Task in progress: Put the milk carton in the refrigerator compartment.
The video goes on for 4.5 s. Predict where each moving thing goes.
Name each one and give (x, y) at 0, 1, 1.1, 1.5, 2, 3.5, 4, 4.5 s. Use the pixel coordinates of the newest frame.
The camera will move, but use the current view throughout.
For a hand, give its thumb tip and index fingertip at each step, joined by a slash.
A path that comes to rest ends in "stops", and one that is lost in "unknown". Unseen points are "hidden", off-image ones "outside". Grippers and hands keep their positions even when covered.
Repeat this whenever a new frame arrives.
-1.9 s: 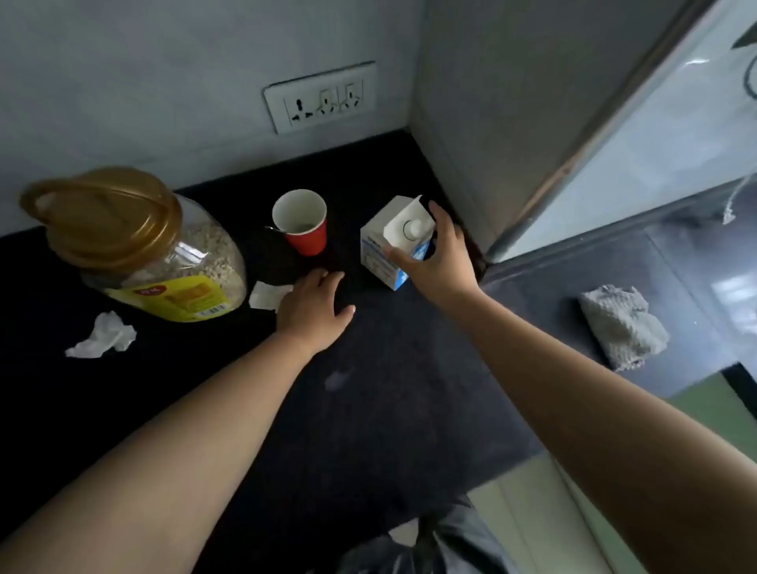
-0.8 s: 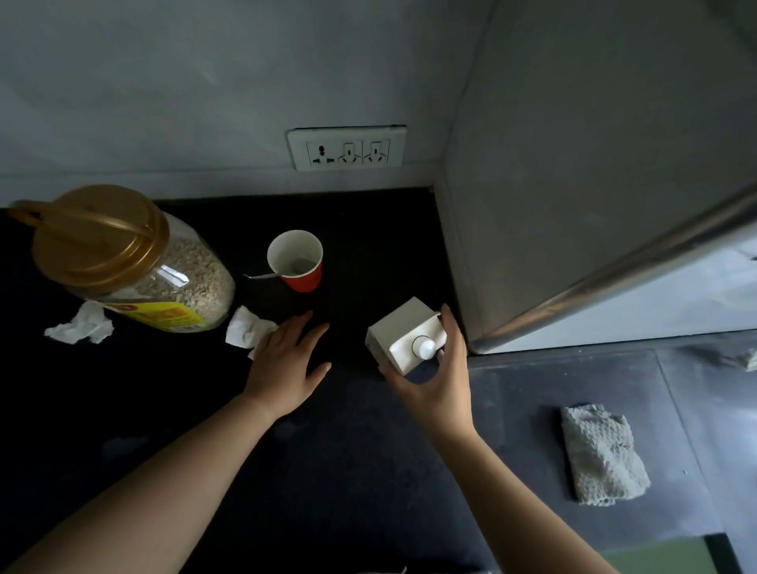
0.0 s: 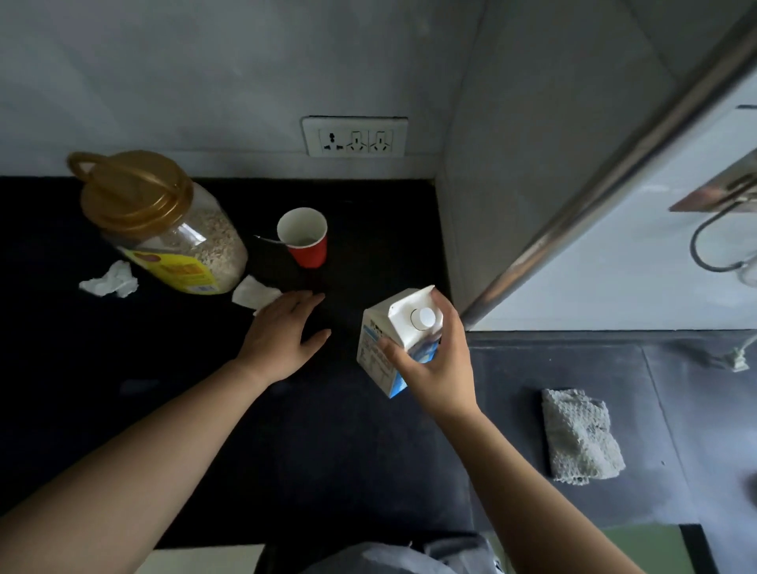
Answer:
white and blue milk carton: (400, 340) outside outside outside hidden hidden hidden hidden
left hand: (328, 330)/(320, 292) outside outside unknown
right hand: (383, 345)/(427, 290) outside outside unknown

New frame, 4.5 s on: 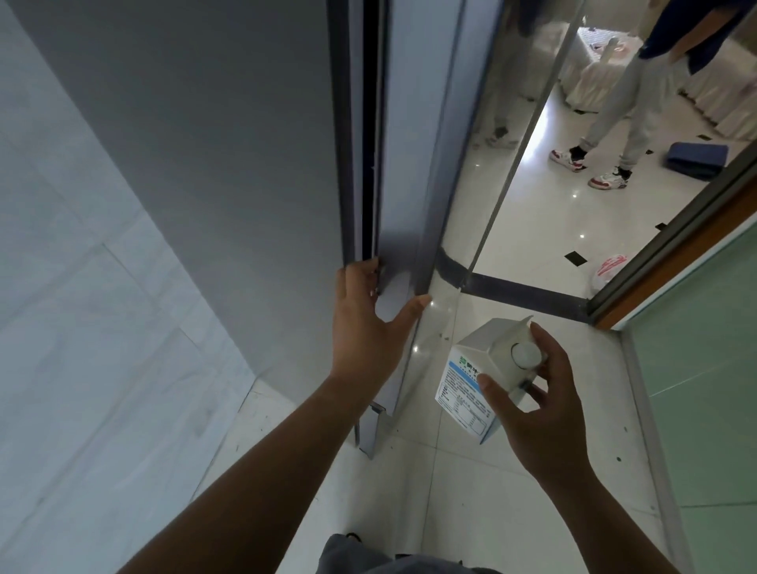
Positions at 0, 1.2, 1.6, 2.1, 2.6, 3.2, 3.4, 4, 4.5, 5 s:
white and blue milk carton: (487, 376) (739, 315) (733, 243) (588, 158) (445, 52) (380, 16) (378, 19) (378, 17) (375, 24) (375, 24)
grey upper refrigerator door: (444, 154) (708, 105) (536, 114) stops
left hand: (429, 297)/(386, 265) (706, 150)/(731, 129) (727, 145)/(750, 111) (505, 101)/(470, 90) (374, 98)/(344, 94) (362, 109)/(341, 116) (363, 109)/(340, 114) (364, 107)/(342, 111) (373, 99)/(356, 104) (498, 67)/(488, 57)
right hand: (488, 388)/(529, 329) (727, 315)/outside (745, 243)/outside (606, 151)/(609, 109) (449, 35)/outside outside (371, 0)/outside (374, 25)/outside (404, 24)/outside (585, 32)/outside

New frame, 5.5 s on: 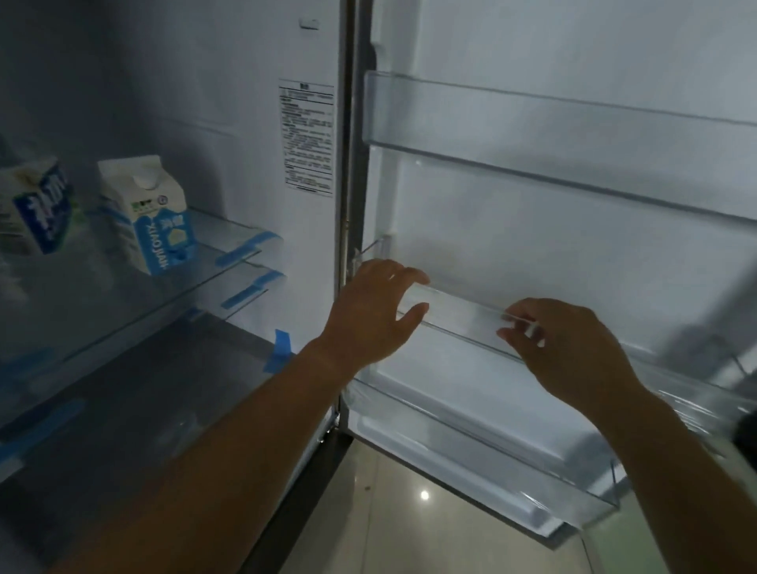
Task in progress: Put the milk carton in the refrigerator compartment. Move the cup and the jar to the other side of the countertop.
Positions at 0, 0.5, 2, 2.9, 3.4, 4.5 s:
grey upper refrigerator door: (556, 249) (582, 257) (540, 424) (125, 299) (98, 358) hidden
left hand: (425, 304)/(422, 280) (529, 346)/(509, 313) outside outside outside unknown
right hand: (498, 329)/(503, 324) (594, 383)/(585, 332) outside outside/(15, 452) outside/(18, 514) unknown

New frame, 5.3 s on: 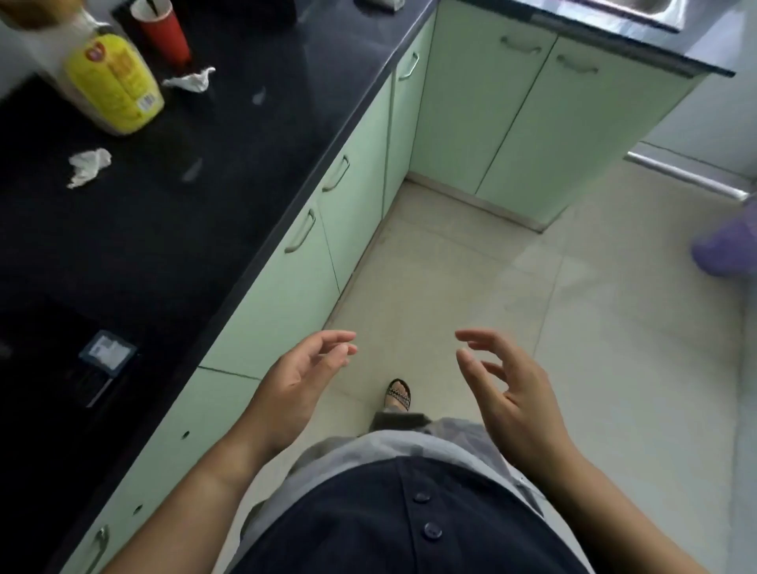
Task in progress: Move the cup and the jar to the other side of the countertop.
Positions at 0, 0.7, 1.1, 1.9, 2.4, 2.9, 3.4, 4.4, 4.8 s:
oat jar with gold lid and yellow label: (95, 69) (95, 69) (95, 69) (92, 73) (91, 66) (83, 36) (203, 79) (435, 367) outside
red paper cup: (162, 31) (162, 31) (162, 31) (159, 29) (164, 29) (207, 4) (308, 45) (459, 233) (370, 444)
metal spoon: (153, 7) (153, 7) (153, 7) (153, 7) (135, 1) outside outside (441, 236) (325, 508)
left hand: (342, 352)/(358, 338) (280, 93)/(292, 104) outside outside outside outside outside (482, 292)/(456, 317) outside
right hand: (460, 354)/(453, 337) (342, 73)/(340, 87) outside (168, 29)/outside (147, 12)/outside outside (283, 17)/outside (485, 241)/(429, 220) (399, 496)/(328, 474)

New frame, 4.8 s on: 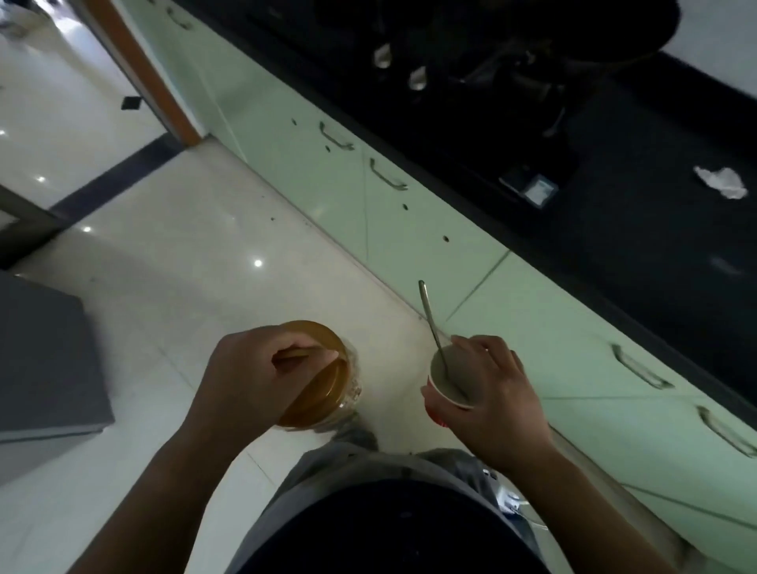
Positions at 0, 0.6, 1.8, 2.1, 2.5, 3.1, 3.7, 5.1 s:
oat jar with gold lid and yellow label: (313, 376) (173, 180) outside outside outside outside outside outside
red paper cup: (450, 383) (270, 135) outside outside outside outside outside outside
metal spoon: (434, 329) (232, 103) outside outside outside outside outside outside
left hand: (338, 359)/(327, 349) (151, 116)/(149, 115) outside outside outside outside outside outside
right hand: (421, 394)/(448, 339) (245, 140)/(269, 106) outside outside outside outside outside outside

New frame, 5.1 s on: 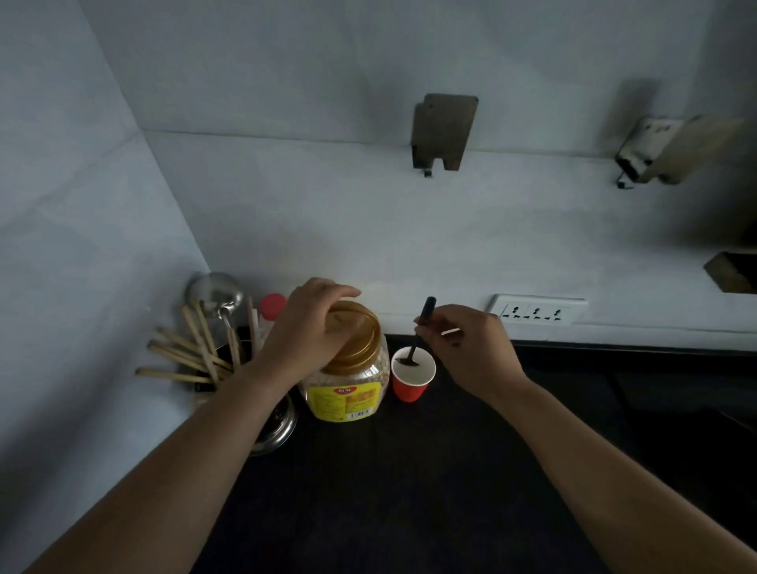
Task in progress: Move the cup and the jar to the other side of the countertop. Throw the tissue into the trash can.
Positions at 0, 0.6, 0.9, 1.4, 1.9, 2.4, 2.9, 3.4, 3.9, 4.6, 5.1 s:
metal spoon: (419, 331) (264, 336) (153, 371) (142, 382) (212, 375) (226, 372) (231, 388) hidden hidden hidden hidden
left hand: (360, 319)/(360, 294) (219, 388)/(224, 383) (143, 377)/(150, 379) (156, 364)/(160, 363) (238, 376)/(236, 361) (242, 378)/(244, 351) (331, 415)/(325, 382) outside unknown
right hand: (420, 329)/(416, 323) (320, 334)/(313, 321) (309, 376)/(311, 342) (315, 359)/(315, 335) (317, 362)/(317, 332) (313, 361)/(318, 332) (384, 431)/(392, 386) outside unknown

